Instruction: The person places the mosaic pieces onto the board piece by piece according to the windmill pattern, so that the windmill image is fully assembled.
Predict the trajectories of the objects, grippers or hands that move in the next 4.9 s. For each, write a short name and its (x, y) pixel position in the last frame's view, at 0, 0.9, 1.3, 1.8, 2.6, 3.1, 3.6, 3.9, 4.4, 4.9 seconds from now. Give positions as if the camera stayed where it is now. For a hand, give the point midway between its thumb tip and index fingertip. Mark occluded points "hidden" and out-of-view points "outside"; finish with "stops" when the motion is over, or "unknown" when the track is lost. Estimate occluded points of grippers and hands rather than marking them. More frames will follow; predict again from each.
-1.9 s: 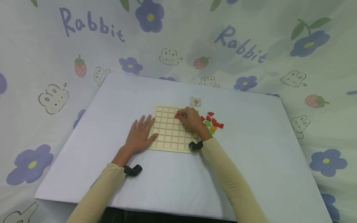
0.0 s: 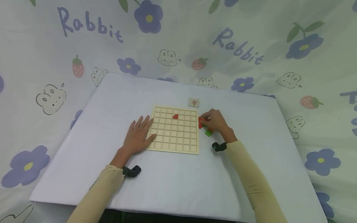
red quarter-circle mosaic piece: (201, 120) (191, 119) (177, 121) stops
red quarter-circle mosaic piece: hidden hidden (205, 120) (205, 120) (205, 120) (204, 119) (204, 120) (203, 119) (186, 120) (181, 122)
right hand: (198, 120) (188, 120) (174, 121) (172, 121) (175, 122) (197, 118) (201, 121) (200, 119) (184, 120) (177, 121)

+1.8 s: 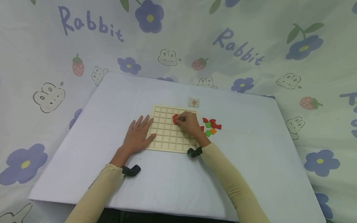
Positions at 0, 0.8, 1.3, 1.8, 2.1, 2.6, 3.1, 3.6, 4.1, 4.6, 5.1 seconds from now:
red quarter-circle mosaic piece: (205, 120) (205, 120) (204, 119) (204, 120) (203, 119) (186, 120) (181, 121) stops
right hand: (172, 120) (175, 122) (197, 118) (201, 121) (200, 119) (184, 119) (177, 121) (181, 121) (192, 122) (208, 123) (215, 120)

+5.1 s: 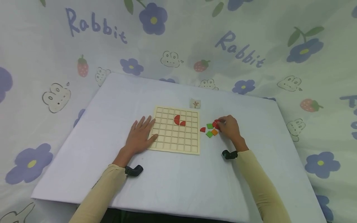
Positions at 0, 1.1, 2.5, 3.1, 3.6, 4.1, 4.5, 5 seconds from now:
red quarter-circle mosaic piece: (217, 122) (191, 122) (188, 124) stops
red quarter-circle mosaic piece: (215, 125) hidden hidden (214, 124) (208, 124) (199, 127) (188, 128) (183, 128)
right hand: (216, 122) (189, 121) (204, 124) (212, 125) (207, 126) (197, 124) (185, 125) (182, 126)

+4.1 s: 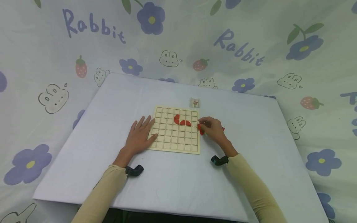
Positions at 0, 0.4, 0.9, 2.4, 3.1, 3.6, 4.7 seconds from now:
red quarter-circle mosaic piece: (199, 126) (187, 128) (183, 127) (173, 131) (182, 127) stops
right hand: (197, 123) (185, 125) (182, 126) (169, 132) (179, 129) (194, 126) (214, 128)

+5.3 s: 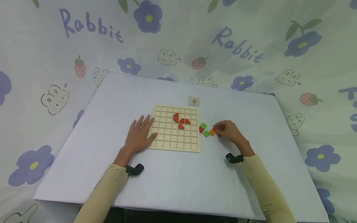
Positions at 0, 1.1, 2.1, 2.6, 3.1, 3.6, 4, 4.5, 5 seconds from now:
red quarter-circle mosaic piece: (215, 129) (183, 131) (161, 134) (160, 133) (181, 129) (181, 131) stops
right hand: (213, 131) (180, 132) (172, 134) (156, 136) (178, 129) (178, 131) (177, 133) (187, 130) (209, 129)

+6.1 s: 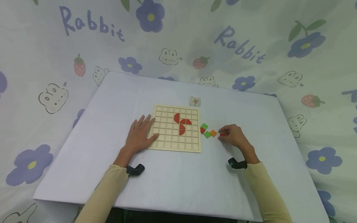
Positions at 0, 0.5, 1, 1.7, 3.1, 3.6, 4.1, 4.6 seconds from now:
red quarter-circle mosaic piece: (223, 134) (201, 124) (188, 122) (181, 120) (176, 125) stops
right hand: (217, 136) (198, 124) (183, 122) (177, 120) (171, 127) (176, 124) (171, 126) (186, 125)

